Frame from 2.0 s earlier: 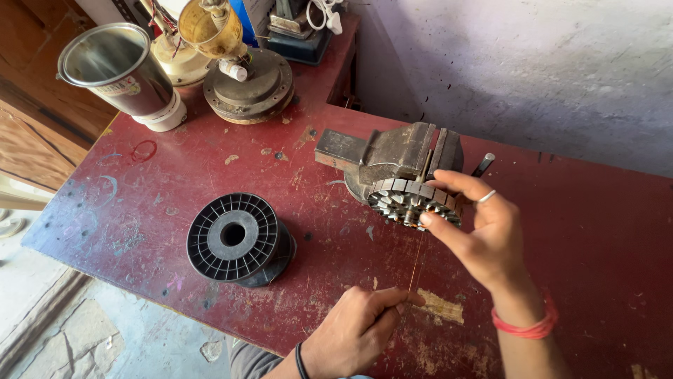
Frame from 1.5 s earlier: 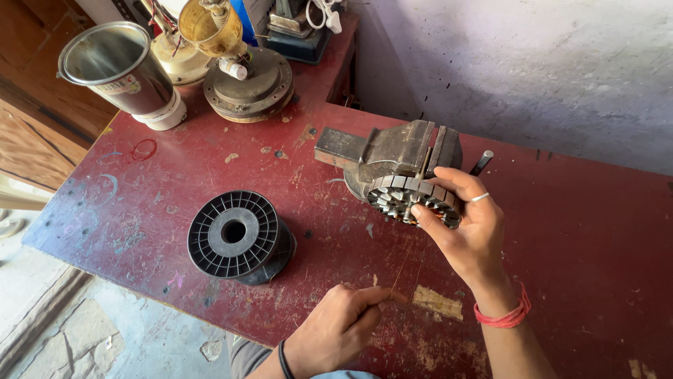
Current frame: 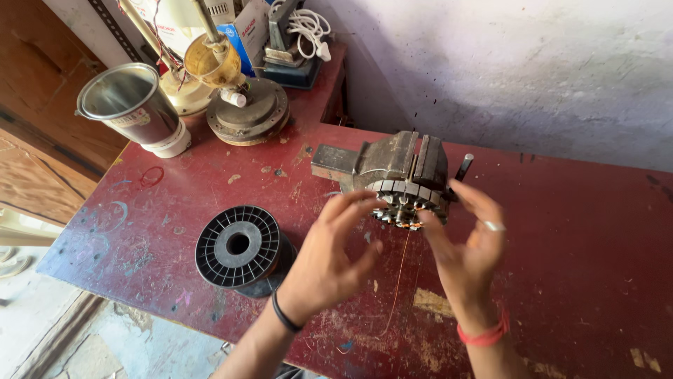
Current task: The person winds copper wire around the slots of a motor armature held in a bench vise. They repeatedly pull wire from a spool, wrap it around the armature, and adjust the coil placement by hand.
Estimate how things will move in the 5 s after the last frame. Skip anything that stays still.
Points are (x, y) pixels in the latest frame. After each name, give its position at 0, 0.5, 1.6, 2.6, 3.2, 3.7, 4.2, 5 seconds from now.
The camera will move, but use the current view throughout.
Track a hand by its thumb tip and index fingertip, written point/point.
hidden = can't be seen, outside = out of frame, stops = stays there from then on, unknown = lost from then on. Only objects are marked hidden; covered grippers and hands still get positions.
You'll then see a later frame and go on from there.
round slotted motor armature: (407, 205) (413, 201) (395, 194) (405, 200) stops
thin copper wire strand: (401, 276) (409, 239) (416, 181) (414, 218) (411, 228) (411, 240) (409, 246) (396, 260)
left hand: (378, 247)/(381, 201) (407, 211)/(432, 179) (396, 209)/(406, 181) (394, 206)/(417, 181) (383, 204)/(412, 183) (389, 205)/(410, 183) (404, 210)/(418, 177) (406, 207)/(419, 174)
right hand: (428, 216)/(460, 194) (403, 233)/(402, 229) (431, 197)/(433, 187) (428, 231)/(429, 227) (425, 243)/(417, 239) (425, 264)/(418, 263) (419, 272)/(413, 273) (375, 315)/(372, 317)

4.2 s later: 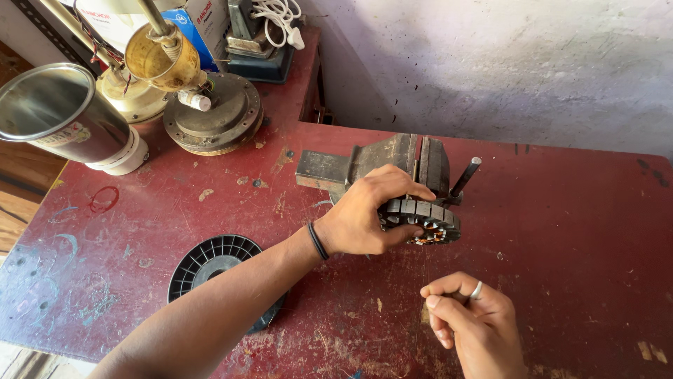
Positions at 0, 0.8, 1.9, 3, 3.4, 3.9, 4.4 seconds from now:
thin copper wire strand: (424, 274) (404, 281) (483, 224) (436, 242) (426, 249) (421, 294) (399, 285)
left hand: (416, 234)/(431, 197) (417, 230)/(431, 193) (419, 247)/(417, 236) (411, 226)/(432, 199) (410, 235)/(433, 200) (414, 235)/(431, 201) (414, 233)/(426, 198)
right hand: (433, 297)/(426, 298) (386, 344)/(381, 346) (510, 257)/(487, 259) (451, 235)/(440, 244) (434, 250)/(424, 264) (432, 286)/(430, 311) (377, 337)/(386, 356)

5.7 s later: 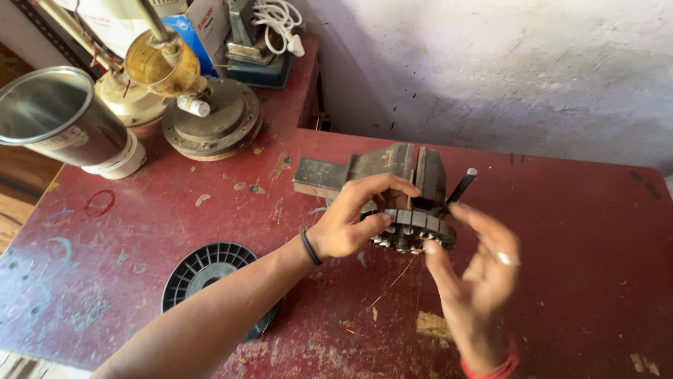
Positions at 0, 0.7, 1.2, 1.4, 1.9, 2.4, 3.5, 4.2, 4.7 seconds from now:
black spool of copper wire: (218, 286) (218, 286) (218, 286) (231, 288) (255, 286) (229, 264) (151, 283) (292, 340) (292, 340)
thin copper wire strand: (392, 284) (392, 284) (392, 284) (392, 284) (392, 284) hidden (455, 377) (431, 255) (447, 264)
left hand: (383, 222)/(414, 192) (313, 162)/(333, 130) (254, 343)/(234, 293) (258, 333)/(234, 272) (250, 298)/(212, 260) (147, 282)/(180, 240) (161, 288)/(96, 264) (358, 299)/(336, 228) (437, 272)/(440, 258)
right hand: (434, 241)/(472, 220) (411, 317)/(417, 318) (345, 351)/(345, 331) (285, 359)/(284, 308) (291, 346)/(293, 305) (370, 352)/(362, 351) (478, 363)/outside (435, 263)/(435, 255) (460, 273)/(453, 267)

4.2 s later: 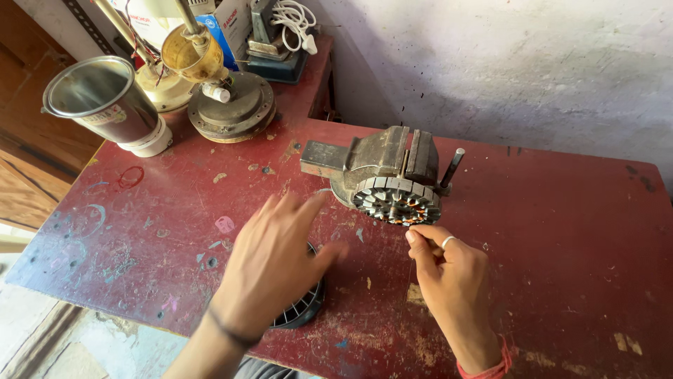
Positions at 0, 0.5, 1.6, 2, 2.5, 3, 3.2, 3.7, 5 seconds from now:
thin copper wire strand: (409, 230) (419, 233) (432, 207) (418, 214) (414, 217) (414, 217) (412, 215) (420, 228) (393, 250)
left hand: (336, 255)/(321, 194) (407, 236)/(411, 224) (388, 202)/(404, 176) (392, 204)/(404, 180) (393, 200)/(401, 181) (394, 207)/(404, 183) (390, 209)/(401, 183) (392, 213)/(404, 182) (405, 212)/(403, 186)
right hand: (410, 234)/(413, 229) (429, 240)/(424, 235) (439, 214)/(441, 211) (423, 218)/(424, 215) (415, 223)/(416, 221) (416, 223)/(416, 221) (415, 219)/(415, 219) (425, 234)/(422, 239) (391, 266)/(390, 277)

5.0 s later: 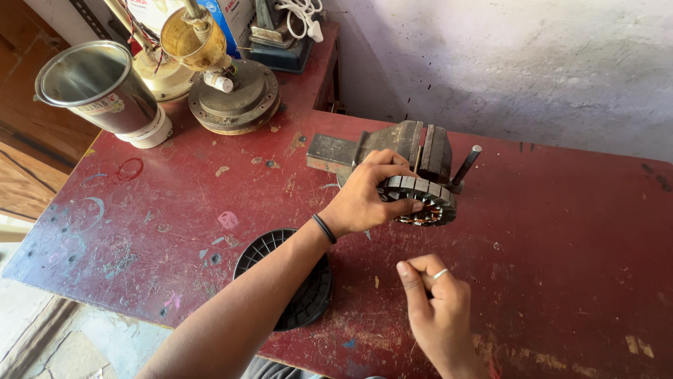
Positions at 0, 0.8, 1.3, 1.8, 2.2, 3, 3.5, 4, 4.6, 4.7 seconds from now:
thin copper wire strand: (407, 249) (391, 263) (388, 268) (405, 272) (450, 250) (461, 202) (430, 234) (438, 246) (422, 253) (424, 254)
left hand: (420, 210)/(418, 183) (417, 206)/(428, 171) (414, 204)/(425, 163) (403, 224)/(424, 218) (417, 216)/(417, 204) (403, 196)/(428, 170) (409, 195)/(427, 178) (401, 201)/(425, 181) (423, 210)/(426, 182) (424, 210)/(424, 182)
right hand: (405, 265)/(403, 277) (376, 293)/(382, 307) (371, 306)/(376, 317) (380, 329)/(384, 344) (458, 280)/(451, 285) (461, 222)/(455, 231) (428, 250)/(424, 266) (441, 266)/(437, 286) (420, 281)/(417, 299) (418, 283)/(417, 302)

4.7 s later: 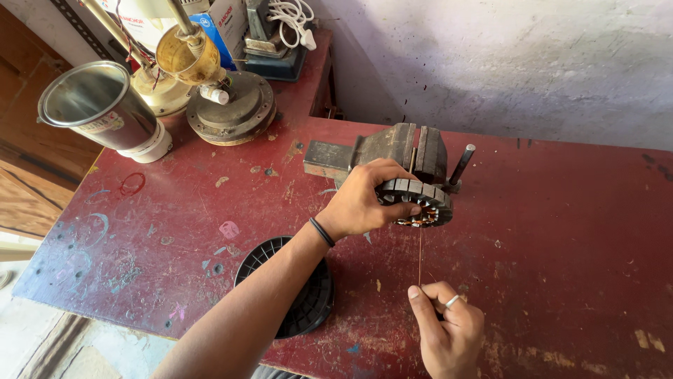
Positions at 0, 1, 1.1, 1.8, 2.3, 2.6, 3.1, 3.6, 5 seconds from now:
round slotted motor armature: (413, 203) (409, 203) (410, 202) (410, 198) (403, 207) (399, 221) (407, 219) (410, 215) (407, 208)
thin copper wire strand: (421, 258) (415, 248) (415, 248) (415, 248) (409, 261) (425, 242) (439, 228) (460, 202) (441, 279)
left hand: (417, 215)/(416, 187) (389, 202)/(408, 171) (385, 203)/(406, 174) (368, 196)/(395, 168) (366, 208)/(391, 173) (383, 235)/(422, 219) (411, 231)/(404, 225) (405, 221)/(401, 215) (390, 209)/(407, 182)
right hand: (416, 288)/(416, 307) (446, 216)/(465, 156) (422, 219)/(430, 157) (420, 209)/(422, 166) (412, 237)/(448, 251) (438, 244)/(444, 247) (454, 235)/(452, 230) (478, 194)/(478, 186) (455, 210)/(455, 208)

